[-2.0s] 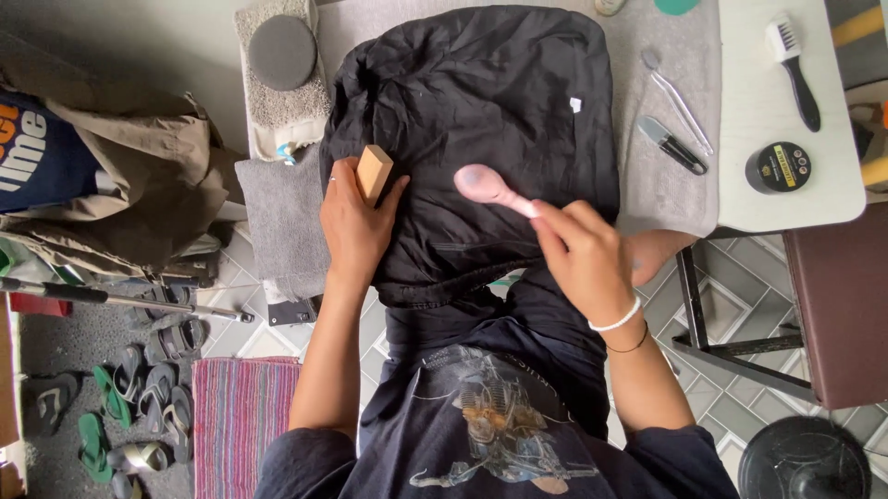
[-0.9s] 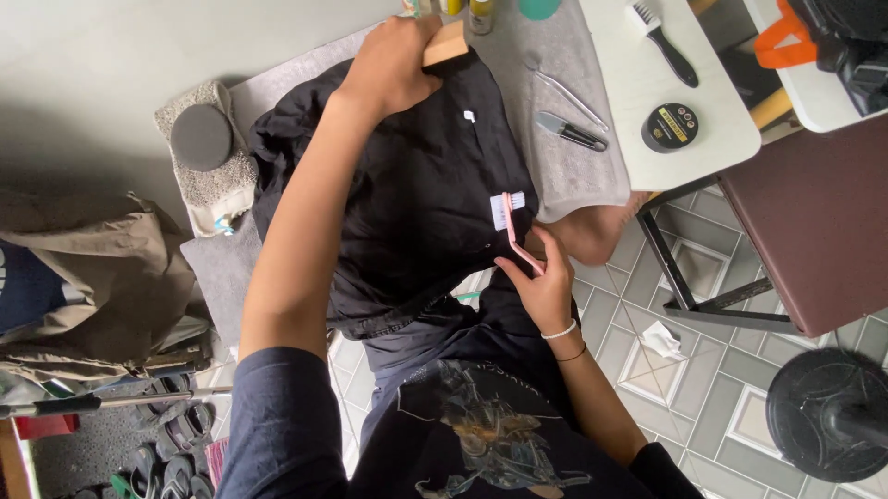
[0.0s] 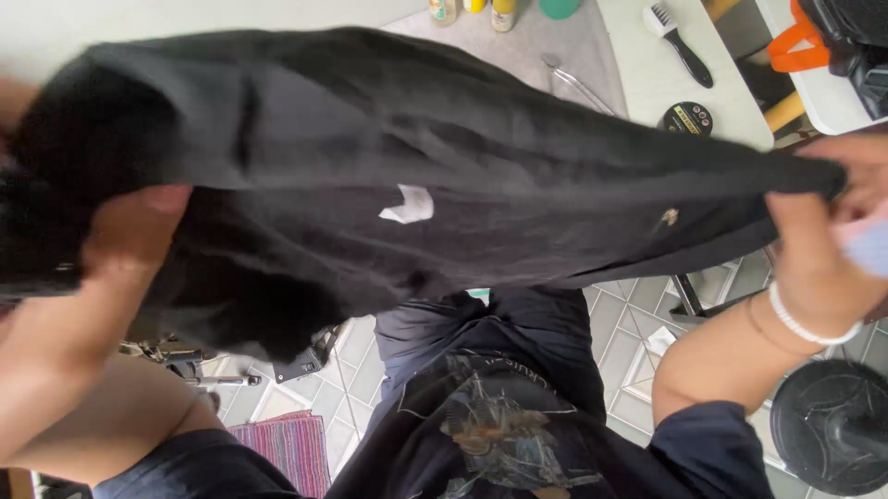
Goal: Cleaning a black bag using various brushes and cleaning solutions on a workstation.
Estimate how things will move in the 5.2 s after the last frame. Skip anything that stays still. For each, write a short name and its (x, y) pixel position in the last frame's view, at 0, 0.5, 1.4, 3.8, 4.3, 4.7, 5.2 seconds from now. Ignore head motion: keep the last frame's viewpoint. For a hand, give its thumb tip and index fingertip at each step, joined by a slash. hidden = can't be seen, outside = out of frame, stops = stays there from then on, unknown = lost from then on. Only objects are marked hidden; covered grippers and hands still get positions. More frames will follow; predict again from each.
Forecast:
black fabric bag: (402, 173) (404, 190) (416, 185) (427, 187) (423, 185) stops
wooden block brush: (320, 114) (217, 157) (472, 56) (470, 36) (463, 37) stops
pink long-handled brush: (867, 236) (715, 168) (538, 89) hidden hidden hidden (509, 83)
left hand: (204, 170)/(162, 99) (244, 161)/(202, 158) (481, 88)/(456, 71) (490, 54)/(474, 45) (481, 47)/(463, 42) (478, 47)/(461, 39) (482, 52)/(468, 42)

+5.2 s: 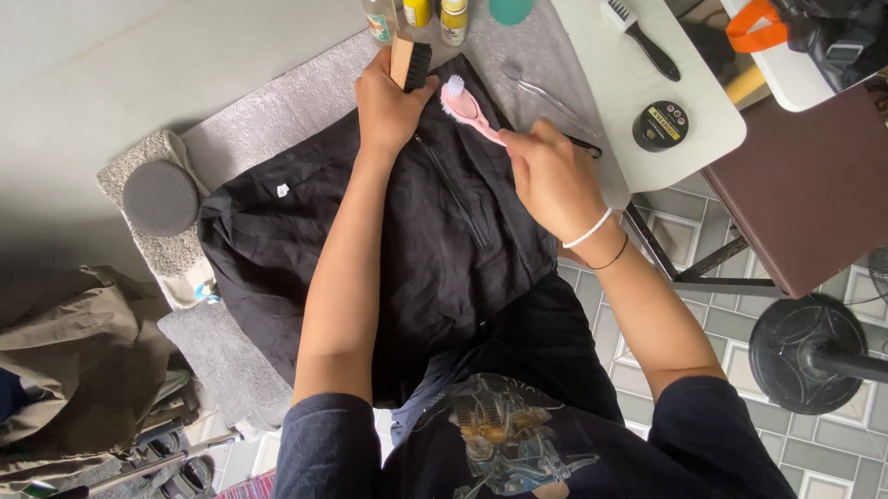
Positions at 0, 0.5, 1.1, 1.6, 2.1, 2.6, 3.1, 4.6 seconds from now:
black fabric bag: (393, 229) (397, 232) (398, 230) (399, 232) (395, 243) (389, 247) (398, 243) (398, 229)
pink long-handled brush: (475, 115) (501, 166) (498, 139) (515, 125) (493, 146) (473, 95) (490, 139) (470, 105)
right hand: (518, 151)/(500, 135) (541, 203)/(530, 193) (538, 185)/(524, 158) (555, 175)/(534, 152) (522, 190)/(513, 168) (502, 140)/(490, 120) (522, 181)/(511, 164) (505, 150)/(492, 130)

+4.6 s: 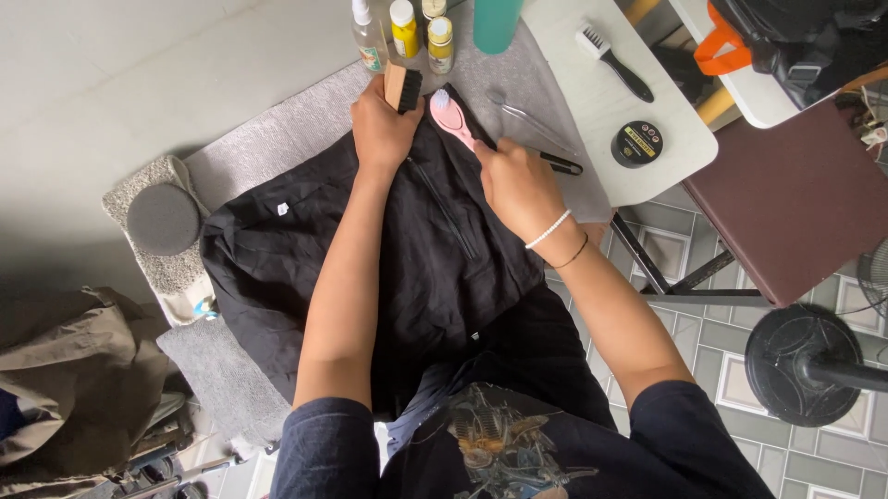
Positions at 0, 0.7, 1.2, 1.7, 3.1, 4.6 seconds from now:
pink long-handled brush: (457, 123) (492, 160) (504, 185) (499, 160) (501, 190) (473, 101)
left hand: (420, 101)/(403, 92) (429, 97)/(401, 99) (437, 104)/(401, 98) (441, 101)/(401, 106) (444, 105)/(402, 105) (427, 109)/(404, 107)
right hand: (491, 166)/(478, 147) (534, 205)/(509, 182) (540, 229)/(524, 205) (543, 206)/(518, 184) (538, 234)/(523, 208) (519, 141)/(496, 123)

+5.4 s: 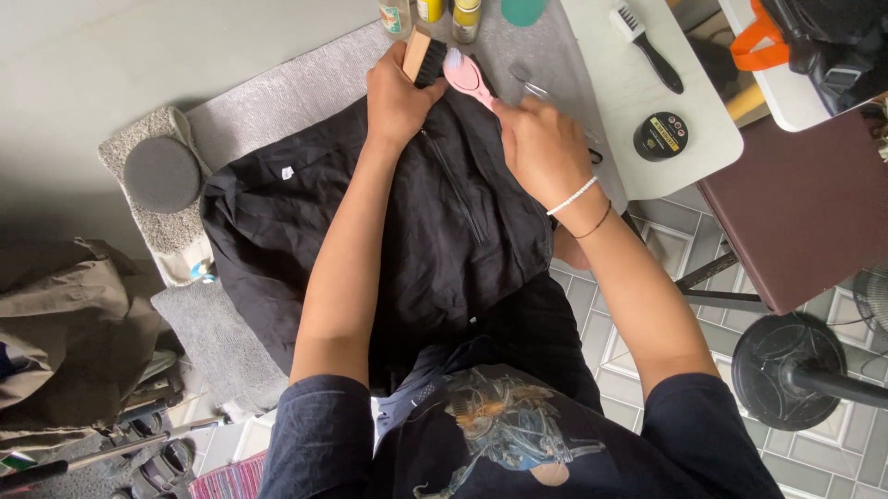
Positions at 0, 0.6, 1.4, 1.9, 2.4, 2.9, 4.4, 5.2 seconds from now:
pink long-handled brush: (475, 83) (481, 84) (493, 108) (488, 103) (478, 83) (475, 87) (469, 91) (471, 96)
right hand: (518, 122)/(495, 101) (519, 131)/(500, 113) (531, 144)/(507, 132) (526, 141)/(504, 131) (517, 124)/(493, 112) (511, 129)/(492, 113) (498, 134)/(481, 114) (499, 140)/(481, 120)

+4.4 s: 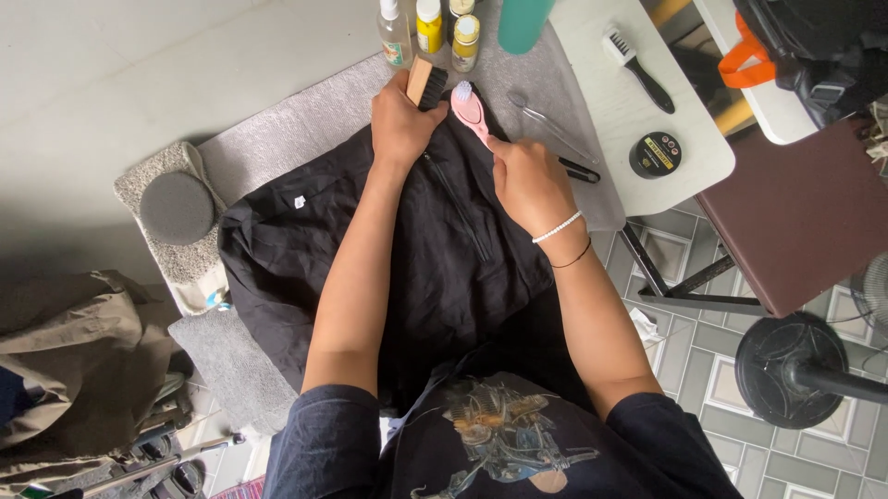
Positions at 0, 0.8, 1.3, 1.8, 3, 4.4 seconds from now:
right hand: (504, 158)/(487, 139) (506, 163)/(487, 144) (506, 163)/(488, 143) (505, 160)/(486, 141) (511, 150)/(496, 127) (522, 165)/(504, 145)

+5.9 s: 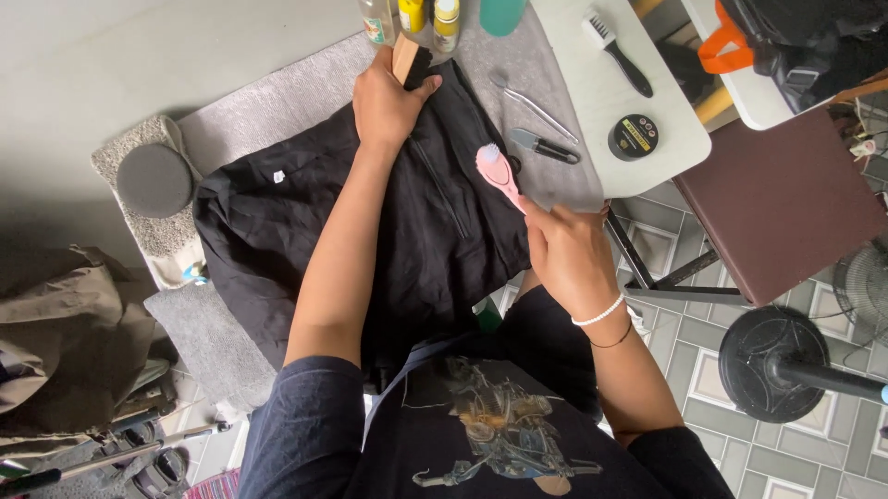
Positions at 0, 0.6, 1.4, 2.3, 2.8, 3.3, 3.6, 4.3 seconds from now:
pink long-handled brush: (505, 180) (491, 173) (466, 105) (476, 166) (478, 112) (487, 162) (509, 206) (482, 158)
right hand: (537, 217)/(518, 200) (520, 218)/(508, 190) (494, 153)/(481, 128) (504, 214)/(491, 184) (508, 156)/(488, 133) (517, 212)/(505, 184) (540, 245)/(522, 221) (510, 204)/(498, 172)

